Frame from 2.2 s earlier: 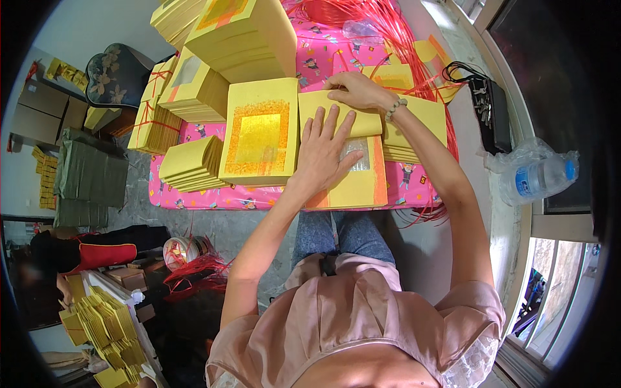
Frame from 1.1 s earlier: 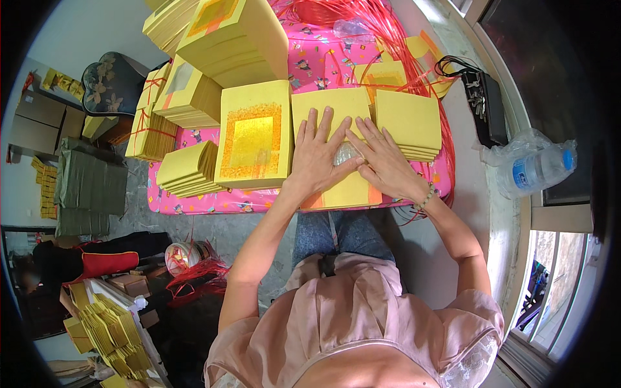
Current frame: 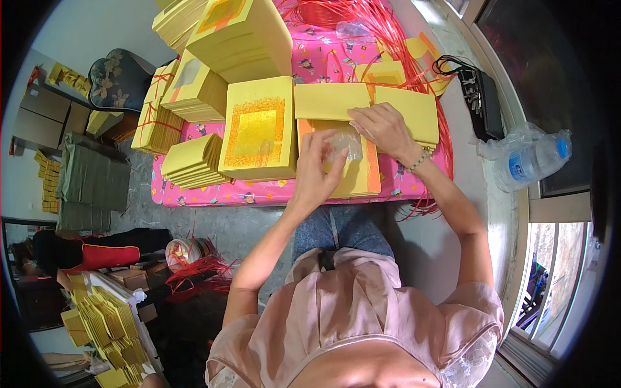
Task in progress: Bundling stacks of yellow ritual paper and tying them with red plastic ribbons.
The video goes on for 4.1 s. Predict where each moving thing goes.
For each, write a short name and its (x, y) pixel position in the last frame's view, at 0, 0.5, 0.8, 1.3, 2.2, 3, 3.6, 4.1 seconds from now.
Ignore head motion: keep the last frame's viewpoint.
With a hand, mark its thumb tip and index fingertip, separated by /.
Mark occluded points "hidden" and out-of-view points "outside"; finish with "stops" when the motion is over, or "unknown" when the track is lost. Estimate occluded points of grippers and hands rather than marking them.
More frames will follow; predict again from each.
yellow ritual paper sheets with silver foil: (332, 103) (337, 111) (367, 110) (408, 104) (402, 119) (402, 112) stops
left hand: (346, 151)/(331, 129) (323, 131)/(319, 121) (345, 137)/(342, 120) (382, 114)/(363, 91) (385, 142)/(391, 137) (326, 194)/(325, 176) (323, 199)/(324, 176) (318, 193)/(322, 174)
right hand: (356, 127)/(352, 113) (373, 132)/(375, 110) (394, 123)/(394, 108) (428, 117)/(429, 113) (417, 125)/(428, 118) (380, 177)/(377, 162) (370, 189)/(371, 179) (368, 180)/(372, 179)

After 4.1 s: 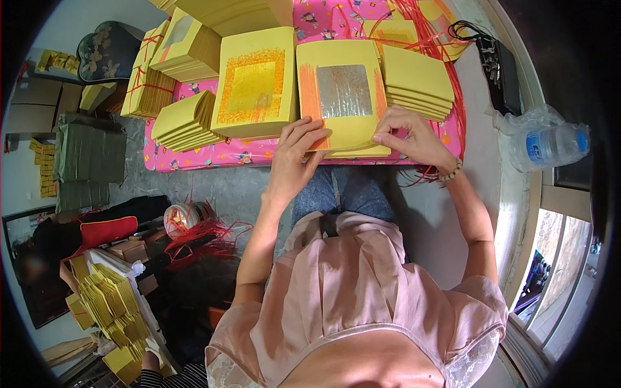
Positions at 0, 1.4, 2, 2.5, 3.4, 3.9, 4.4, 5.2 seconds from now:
yellow ritual paper sheets with silver foil: (343, 94) (342, 94) (342, 94) (342, 95) (339, 83) (335, 55) stops

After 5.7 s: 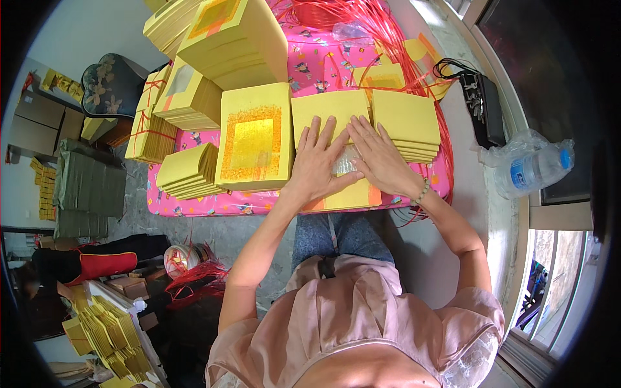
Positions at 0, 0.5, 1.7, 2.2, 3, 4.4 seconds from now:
yellow ritual paper sheets with silver foil: (331, 116) (331, 118) (330, 128) (362, 131) (408, 121) (397, 126)
left hand: (359, 173)/(347, 129) (356, 182)/(335, 134) (311, 138)/(307, 135) (335, 152)/(327, 131) (386, 123)/(378, 91) (368, 140)/(372, 120)
right hand: (355, 158)/(353, 126) (352, 169)/(347, 133) (355, 152)/(353, 140) (391, 140)/(390, 124) (422, 126)/(423, 122) (392, 133)/(401, 108)

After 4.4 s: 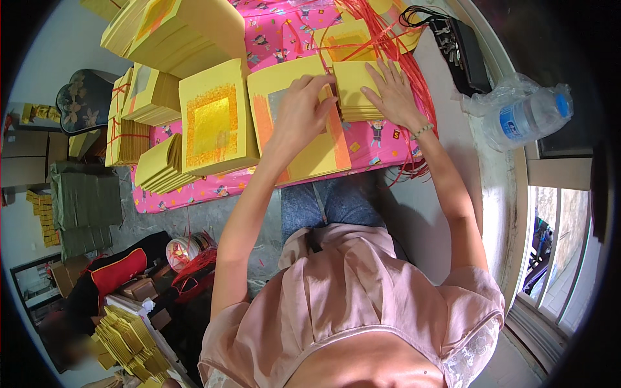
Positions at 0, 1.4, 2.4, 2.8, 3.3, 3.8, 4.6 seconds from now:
yellow ritual paper sheets with silver foil: (365, 82) (370, 71) stops
yellow ritual paper sheets with silver foil: (294, 118) (296, 116) (296, 115) (293, 110) (289, 85) stops
left hand: (331, 101)/(331, 80) (299, 179)/(290, 153) (301, 175)/(290, 154) (289, 161)/(288, 148) (314, 135)/(303, 99) (317, 116)/(301, 81) (318, 122)/(303, 88)
right hand: (363, 91)/(370, 64) (345, 159)/(348, 151) (343, 151)/(349, 148) (330, 150)/(329, 134) (304, 62)/(309, 56) (281, 61)/(285, 58) (287, 73)/(284, 62)

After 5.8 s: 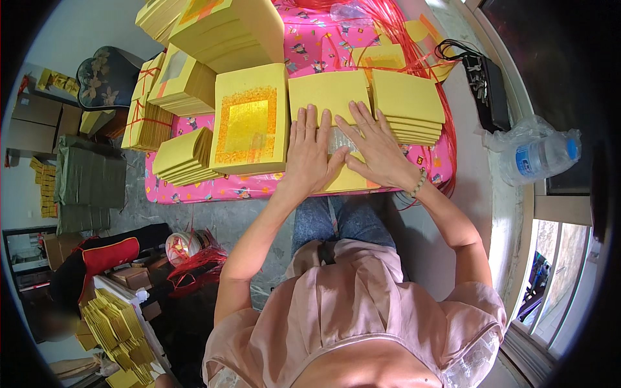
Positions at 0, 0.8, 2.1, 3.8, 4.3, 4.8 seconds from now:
yellow ritual paper sheets with silver foil: (330, 98) (329, 92) (404, 99) stops
left hand: (343, 150)/(325, 112) (315, 115)/(294, 84) (383, 101)/(369, 75) (380, 110)/(386, 111) (374, 110)/(386, 105) (352, 129)/(371, 117)
right hand: (347, 157)/(340, 118) (348, 117)/(344, 103) (426, 107)/(429, 95) (394, 130)/(397, 97) (393, 134)/(398, 97) unknown

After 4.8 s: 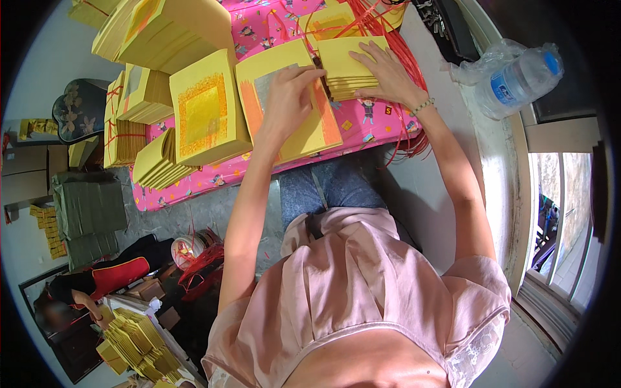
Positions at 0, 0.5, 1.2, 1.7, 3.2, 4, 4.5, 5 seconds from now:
stack of folded yellow paper: (160, 160) (160, 160) (160, 160) (160, 160) (172, 153) (104, 149) (310, 26) (363, 50)
left hand: (306, 92)/(323, 76) (288, 115)/(299, 100) (380, 115)/(368, 110) (350, 87)/(356, 84) (170, 154)/(170, 154) (97, 168)/(100, 154) (291, 2)/(304, 9) (355, 25)/(363, 30)

